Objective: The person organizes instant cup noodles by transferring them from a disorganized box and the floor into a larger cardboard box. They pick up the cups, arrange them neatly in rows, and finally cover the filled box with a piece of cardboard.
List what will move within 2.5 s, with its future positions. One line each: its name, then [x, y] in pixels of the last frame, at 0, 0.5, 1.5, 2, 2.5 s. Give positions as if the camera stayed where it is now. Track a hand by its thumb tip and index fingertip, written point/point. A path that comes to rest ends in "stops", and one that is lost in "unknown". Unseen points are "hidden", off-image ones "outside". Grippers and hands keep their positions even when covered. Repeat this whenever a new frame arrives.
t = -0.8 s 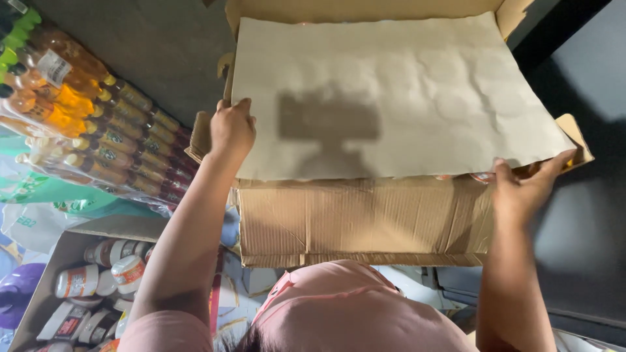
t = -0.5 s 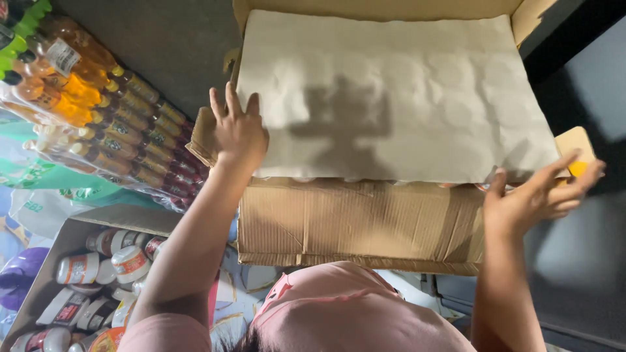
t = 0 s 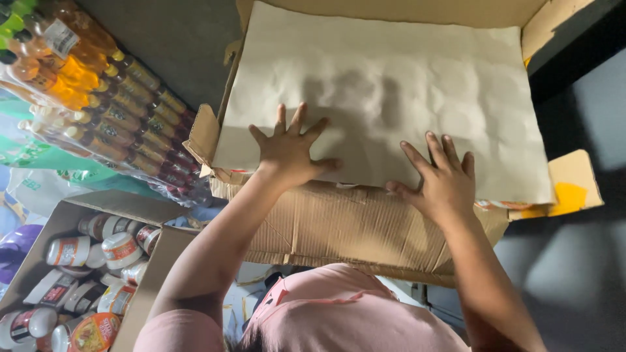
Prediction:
pale cardboard sheet: [381, 106] [359, 107] hidden hidden hidden
noodle cup with orange lid: [95, 332] [95, 332] [95, 332] outside outside
noodle cup with yellow-orange label: [116, 298] [116, 298] [116, 298] outside outside
left hand: [340, 171]/[324, 122] [324, 166]/[299, 123] [95, 333]/[87, 318] outside outside
right hand: [388, 189]/[405, 144] [358, 181]/[361, 138] [92, 328]/[82, 323] outside/[116, 334] outside/[138, 339]

